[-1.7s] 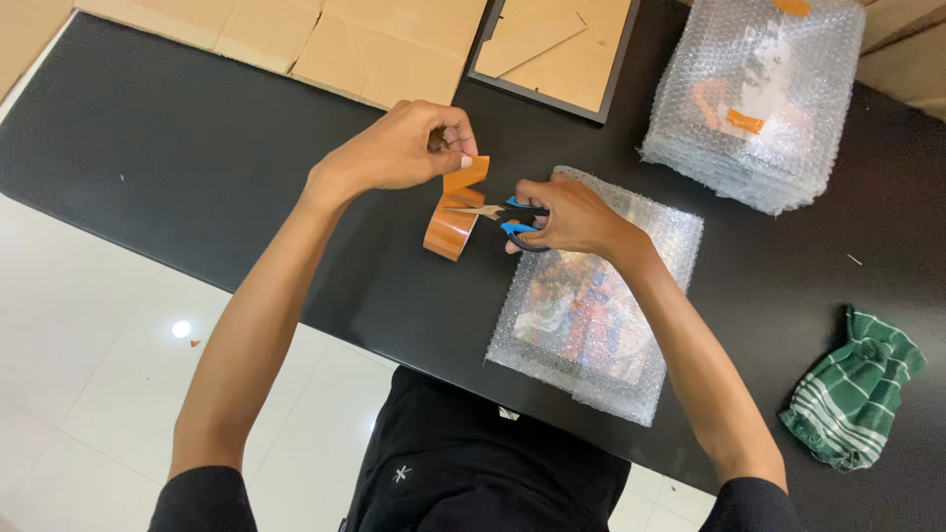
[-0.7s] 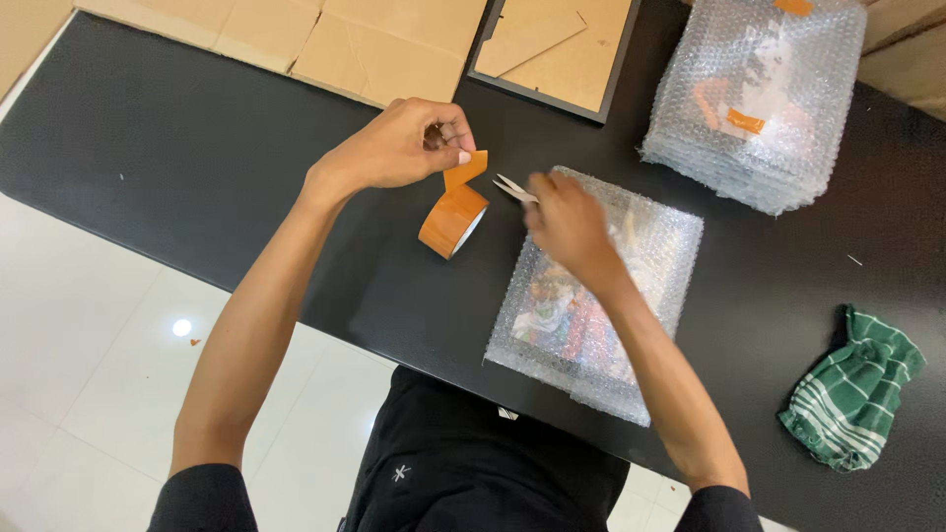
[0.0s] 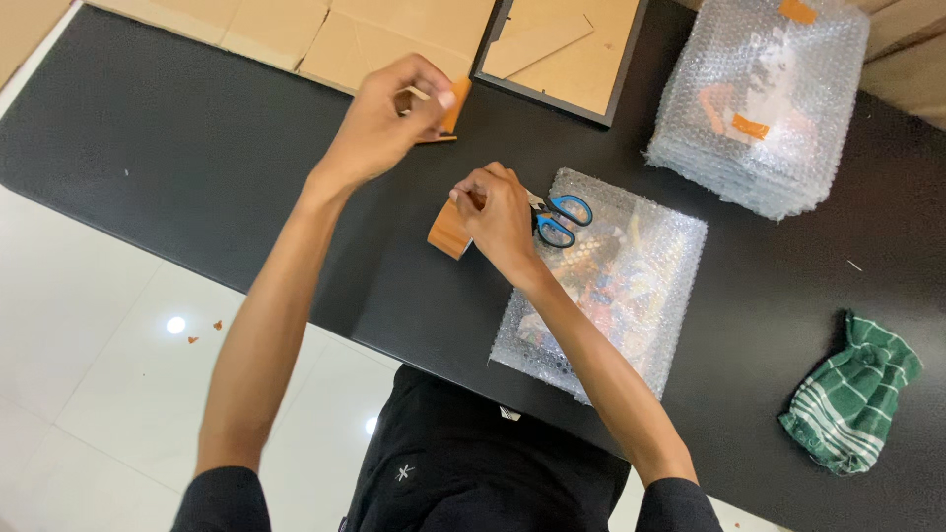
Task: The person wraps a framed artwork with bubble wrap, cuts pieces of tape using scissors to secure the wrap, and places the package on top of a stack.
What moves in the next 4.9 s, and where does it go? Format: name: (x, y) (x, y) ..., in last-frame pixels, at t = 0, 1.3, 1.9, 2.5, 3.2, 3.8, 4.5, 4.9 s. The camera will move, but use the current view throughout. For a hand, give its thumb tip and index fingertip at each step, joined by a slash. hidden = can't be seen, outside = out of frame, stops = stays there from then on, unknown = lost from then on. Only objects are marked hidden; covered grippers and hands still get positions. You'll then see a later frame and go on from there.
orange tape roll: (454, 228) (467, 220) (472, 220) (475, 223) (473, 226) (461, 222) (433, 220) (414, 219)
piece of orange tape: (455, 103) (443, 166) (448, 166) (458, 168) (461, 173) (442, 168) (394, 155) (376, 144)
left hand: (454, 97)/(445, 103) (441, 186)/(443, 177) (443, 185)/(445, 177) (463, 187)/(460, 177) (468, 190)/(462, 184) (438, 187)/(439, 182) (384, 170)/(394, 158) (373, 158)/(376, 137)
right hand: (454, 195)/(460, 201) (477, 203)/(481, 209) (499, 190)/(495, 200) (488, 215)/(488, 218) (499, 215)/(497, 221) (466, 205)/(472, 205) (464, 242)/(459, 176) (429, 232)/(428, 190)

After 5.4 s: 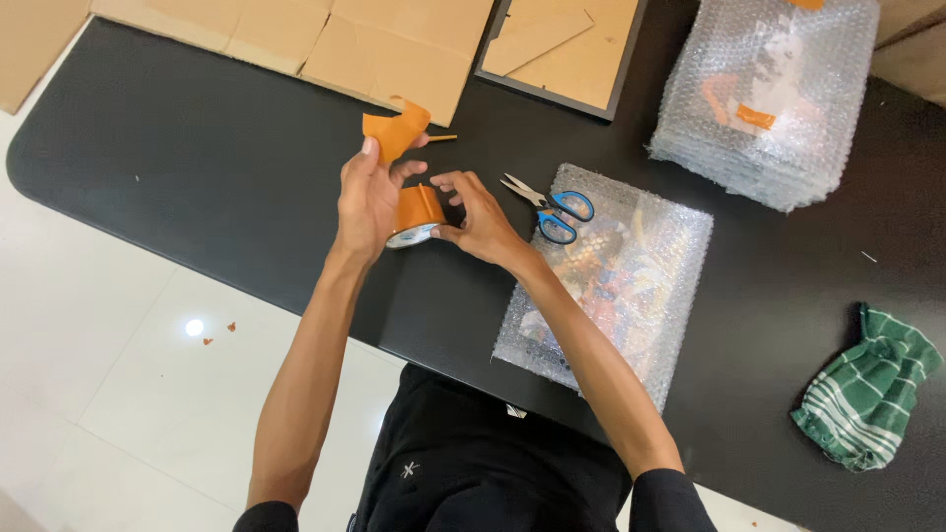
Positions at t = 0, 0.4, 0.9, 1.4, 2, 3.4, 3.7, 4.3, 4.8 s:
blue-handled scissors: (550, 207) (550, 207) (554, 209) (578, 213) (606, 280) (616, 258) (610, 253) (603, 250) (609, 269)
orange tape roll: (415, 216) (419, 214) (480, 191) stops
piece of orange tape: (395, 132) (410, 133) (484, 159) (527, 129) (591, 158) (604, 187) (607, 185) (608, 185) (588, 188)
left hand: (370, 139)/(409, 114) (379, 138)/(431, 127) (451, 159)/(504, 155) (495, 125)/(552, 139) (555, 142)/(625, 154) (589, 166)/(646, 188) (589, 165)/(650, 191) (594, 164)/(652, 198) (575, 164)/(625, 167)
right hand: (433, 234)/(433, 181) (434, 232)/(434, 178) (567, 232)/(574, 214) (579, 234)/(592, 226) (598, 324)/(570, 292) (597, 299)/(578, 261) (590, 293)/(578, 259) (571, 283)/(582, 269) (602, 314)/(577, 285)

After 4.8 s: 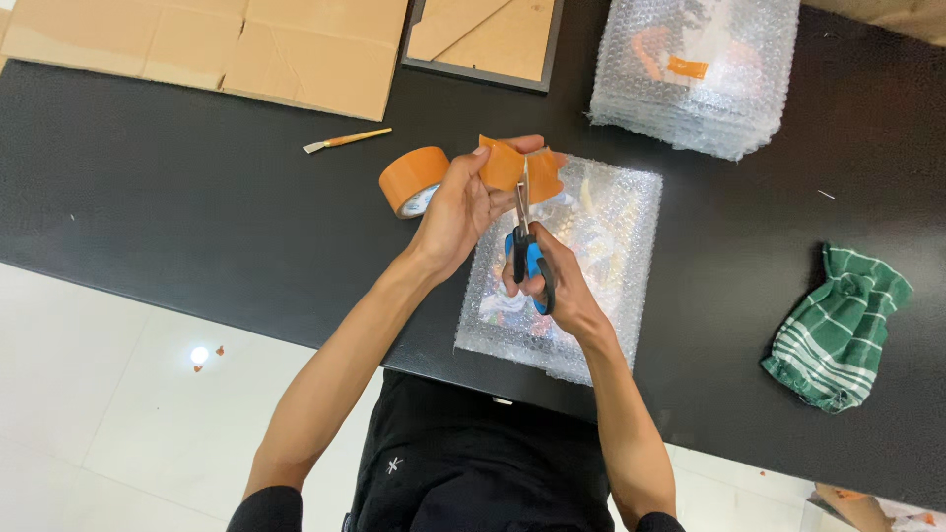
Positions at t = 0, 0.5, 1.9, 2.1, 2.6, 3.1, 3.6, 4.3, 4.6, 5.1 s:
blue-handled scissors: (526, 244) (526, 273) (684, 260) (745, 242) (751, 253) stops
piece of orange tape: (501, 164) (485, 142) (472, 100) (496, 103) (520, 112) (540, 118) (587, 123) (598, 142) (591, 143) (597, 151)
piece of orange tape: (545, 174) (518, 203) (510, 226) (572, 206) (614, 179) (650, 172) (596, 169) (593, 175) stops
left hand: (481, 141)/(537, 137) (471, 137)/(536, 132) (461, 107)/(513, 122) (486, 111)/(538, 126) (512, 123)/(564, 133) (531, 124)/(557, 124) (579, 121)/(594, 155) (596, 140)/(595, 177) (586, 141)/(594, 170) (587, 156)/(587, 181)
right hand: (528, 291)/(514, 264) (543, 324)/(506, 286) (682, 285)/(680, 281) (739, 265)/(762, 263) (646, 219)/(666, 191) (660, 178)/(658, 184) (608, 167)/(607, 174) (607, 169)/(604, 177) (605, 174)/(601, 180) (609, 177)/(619, 166)

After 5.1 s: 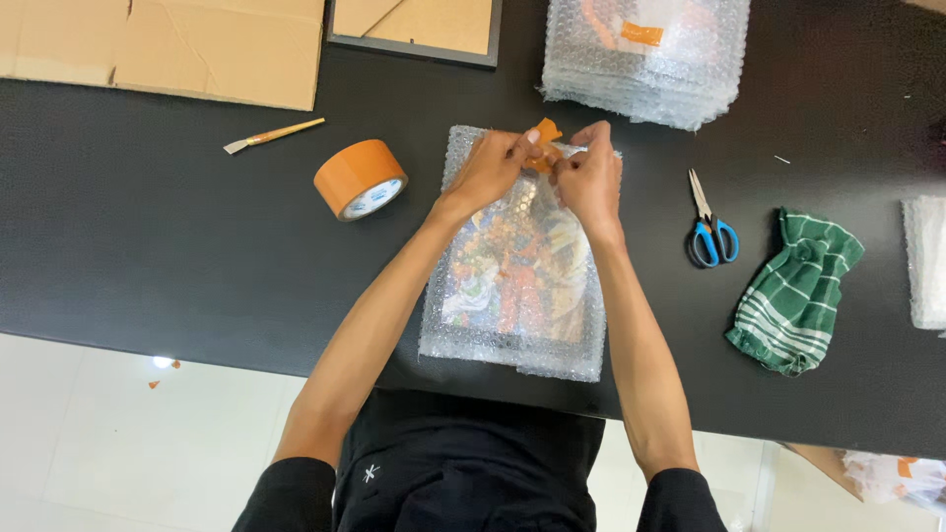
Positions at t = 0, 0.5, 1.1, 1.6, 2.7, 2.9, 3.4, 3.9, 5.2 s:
piece of orange tape: (547, 132) (550, 135) (548, 137) (533, 113) (537, 158) (544, 177) (561, 232) (563, 230) (567, 297)
left hand: (536, 139)/(539, 165) (537, 142)/(532, 175) (532, 136)/(525, 167) (530, 119)/(532, 155) (532, 143)/(527, 159) (538, 162)/(526, 160) (563, 224)/(542, 187) (549, 224)/(548, 187) (543, 323)/(529, 297)
right hand: (562, 159)/(572, 146) (550, 162)/(566, 161) (542, 152)/(562, 161) (520, 167)/(551, 160) (565, 145)/(556, 162) (561, 185)/(552, 189) (555, 225)/(557, 231) (583, 221)/(569, 229) (570, 296)/(561, 293)

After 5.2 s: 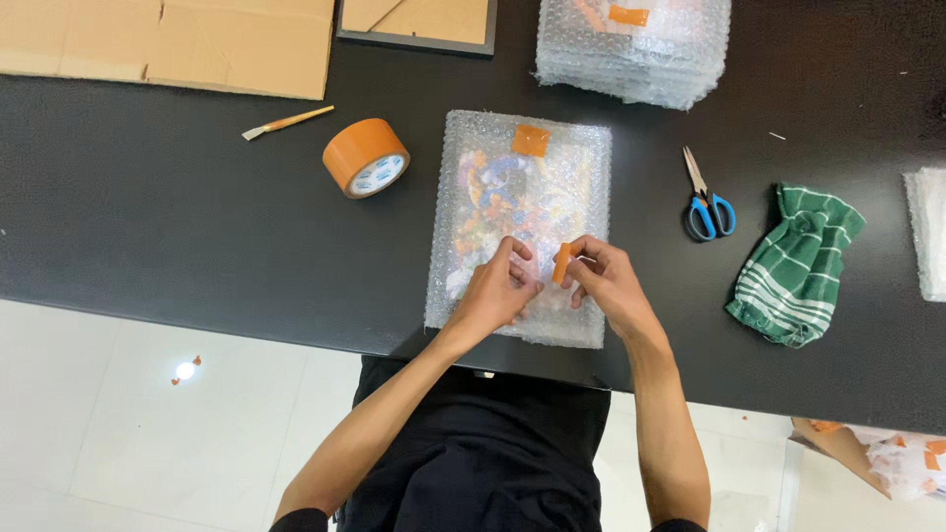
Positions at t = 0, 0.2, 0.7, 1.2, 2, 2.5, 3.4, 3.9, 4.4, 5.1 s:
piece of orange tape: (562, 263) (570, 261) (532, 285) (519, 299) stops
left hand: (539, 288)/(526, 264) (545, 282)/(540, 259) (518, 281)/(520, 258) (511, 265)/(506, 263) (505, 292)/(506, 272) (506, 296)/(504, 283) (496, 298)/(502, 298) (505, 301)/(497, 295) (515, 344)/(541, 325) (449, 226)/(432, 198)
right hand: (564, 261)/(556, 260) (573, 258)/(568, 256) (533, 287)/(530, 283) (521, 301)/(527, 270) (529, 296)/(533, 280) (525, 294)/(534, 282) (533, 303)/(542, 297) (523, 319)/(531, 301) (524, 195)/(530, 147) (597, 227)/(610, 217)

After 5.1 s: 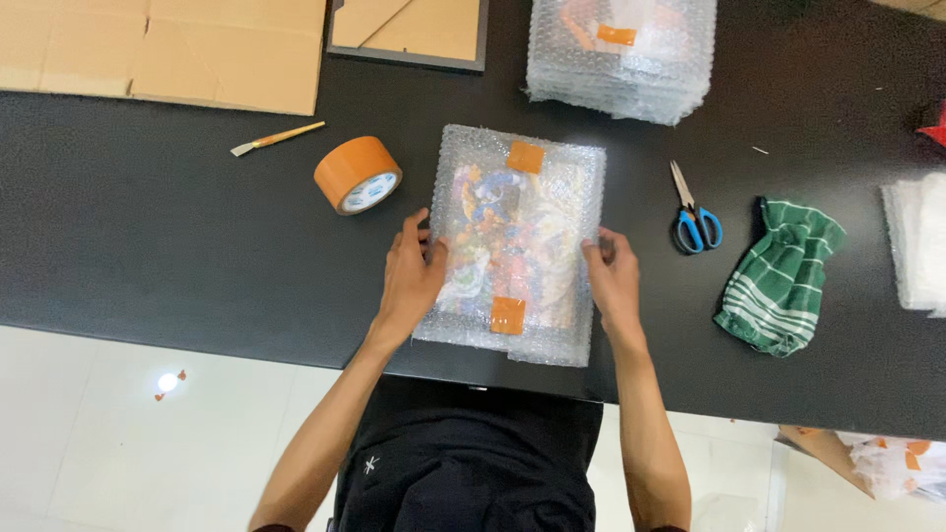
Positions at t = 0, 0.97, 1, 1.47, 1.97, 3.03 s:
bubble-wrapped framed artwork: (511, 244) (601, 85) (601, 84) (649, 4) outside (628, 1)
piece of orange tape: (507, 315) (599, 175) (598, 175) (653, 85) (648, 19) (631, 38)
piece of orange tape: (525, 157) outside outside hidden hidden hidden
left hand: (442, 242)/(424, 213) (528, 53)/(509, 51) (529, 47)/(508, 45) outside outside outside
right hand: (588, 241)/(601, 230) (682, 93)/(699, 77) (682, 89)/(700, 70) outside outside unknown

